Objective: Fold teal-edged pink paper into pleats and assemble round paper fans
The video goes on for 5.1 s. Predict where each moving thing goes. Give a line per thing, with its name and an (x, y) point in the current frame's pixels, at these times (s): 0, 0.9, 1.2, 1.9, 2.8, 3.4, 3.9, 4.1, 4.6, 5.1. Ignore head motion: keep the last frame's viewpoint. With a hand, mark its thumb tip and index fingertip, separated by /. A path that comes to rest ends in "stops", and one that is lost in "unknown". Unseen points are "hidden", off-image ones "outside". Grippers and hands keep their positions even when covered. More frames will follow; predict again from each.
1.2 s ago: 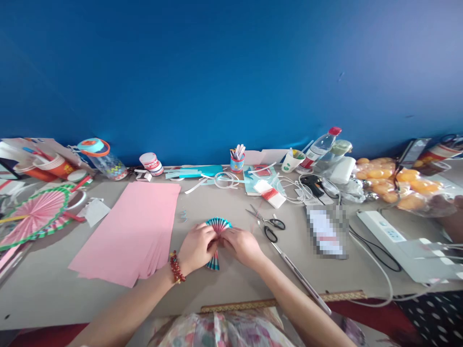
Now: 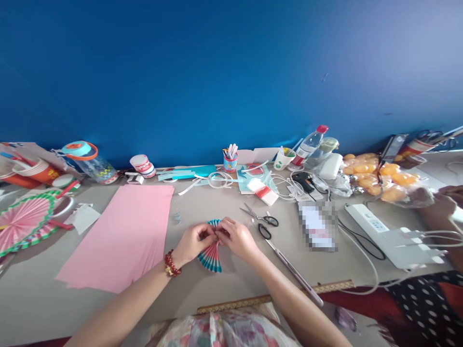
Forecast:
black-handled scissors: (261, 221) (261, 221) (261, 222) (263, 221) (297, 237) (246, 248) (239, 246) (237, 245) stops
thin red thread: hidden (225, 232) (235, 241) (236, 241) (237, 240) (232, 241) hidden hidden hidden hidden
left hand: (216, 236)/(214, 241) (218, 235)/(216, 239) (216, 234)/(214, 239) (221, 231)/(221, 231) (218, 234)/(216, 239) (218, 234)/(217, 236) stops
right hand: (218, 232)/(218, 235) (224, 222)/(222, 219) (269, 223)/(271, 225) (270, 224)/(273, 225) (304, 246)/(305, 244) (257, 258)/(255, 250) (247, 253)/(248, 248) (243, 252)/(246, 248) (241, 250)/(245, 247) (239, 251)/(242, 245)

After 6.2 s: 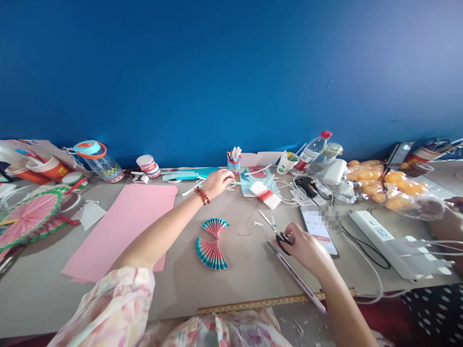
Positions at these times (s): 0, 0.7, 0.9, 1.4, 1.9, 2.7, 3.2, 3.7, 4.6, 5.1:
small teal-edged pink pleated paper fan: (213, 244) (218, 242) (214, 237) (221, 214) (214, 220) (227, 224) (222, 225) (222, 230) (222, 226) (221, 225)
black-handled scissors: (276, 232) (272, 228) (271, 224) (274, 228) stops
left hand: (231, 180)/(234, 179) (219, 240)/(215, 242) (215, 234)/(213, 239) (215, 226)/(215, 230) (212, 226)/(209, 231) (215, 230)/(219, 231) (214, 223)/(219, 232) (216, 227)/(217, 234) (219, 234)/(219, 239) (218, 231)/(219, 236)
right hand: (277, 238)/(286, 238) (276, 235)/(282, 235) (267, 235)/(268, 238) (228, 217)/(227, 208) (269, 198)/(275, 206) (224, 231)/(223, 228) (222, 231)/(218, 228) (223, 233)/(217, 232) (222, 236)/(223, 227) (224, 233)/(225, 226)

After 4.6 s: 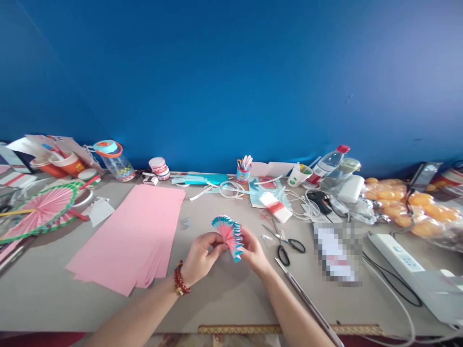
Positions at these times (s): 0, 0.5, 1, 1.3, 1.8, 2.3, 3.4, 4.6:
small teal-edged pink pleated paper fan: (229, 236) (229, 235) (228, 238) (227, 238) (230, 240) (232, 237) (232, 238) (237, 247)
right hand: (230, 247)/(231, 237) (232, 244)/(233, 236) (229, 246)/(227, 242) (228, 247)/(227, 245) (232, 253)/(229, 243) (232, 248)/(233, 242) (233, 252)/(235, 242) (248, 245)/(234, 222)

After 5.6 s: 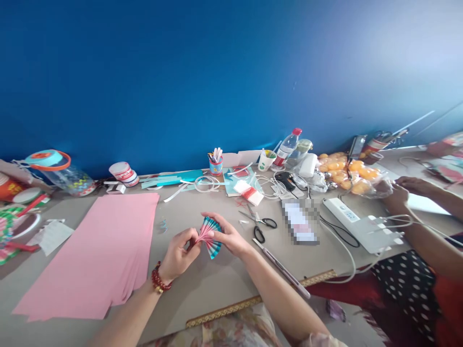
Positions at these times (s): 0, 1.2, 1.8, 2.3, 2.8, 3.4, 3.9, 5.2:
small teal-edged pink pleated paper fan: (209, 236) (197, 220) (189, 214) (189, 213) (192, 218) (196, 221) stops
left hand: (200, 241)/(196, 248) (195, 228)/(196, 233) (189, 224)/(190, 228) (188, 222)/(189, 228) (193, 226)/(194, 229) (194, 229)/(196, 231) stops
right hand: (209, 232)/(204, 214) (316, 253)/(311, 242) (317, 250)/(315, 239) (312, 246)/(309, 236) (303, 241)/(302, 232) (216, 239)/(212, 228) (311, 253)/(307, 241) (308, 248)/(306, 236)

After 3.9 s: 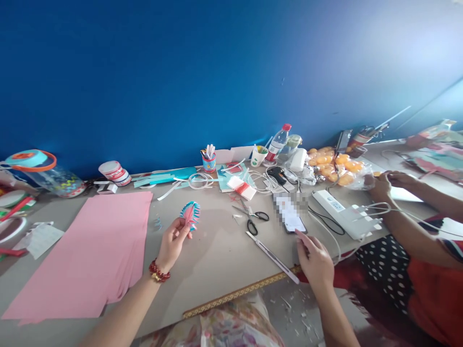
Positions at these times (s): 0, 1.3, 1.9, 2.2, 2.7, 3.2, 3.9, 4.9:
right hand: (301, 242)/(297, 231) (298, 238)/(296, 227) (297, 220)/(293, 214) (294, 216)/(290, 210) (293, 218)/(288, 212) (297, 227)/(293, 220) (300, 231)/(295, 225) (298, 228)/(293, 221)

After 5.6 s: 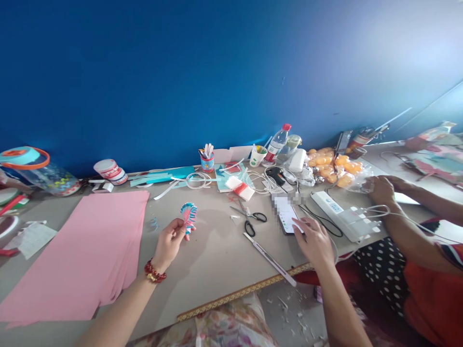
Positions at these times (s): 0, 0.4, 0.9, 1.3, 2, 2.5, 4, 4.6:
small teal-edged pink pleated paper fan: (188, 218) (188, 218) (187, 217) (156, 205) (195, 228) (171, 208) (180, 211) (183, 213)
left hand: (187, 225)/(189, 229) (187, 224)/(188, 228) (186, 223)/(188, 228) (159, 214)/(160, 215) (191, 235)/(194, 239) (174, 216)/(174, 220) (181, 220)/(181, 224) (183, 223)/(184, 224)
right hand: (296, 227)/(292, 219) (296, 213)/(290, 206) (297, 224)/(289, 219) (293, 214)/(286, 209) (297, 219)/(287, 213) (301, 225)/(289, 220) stops

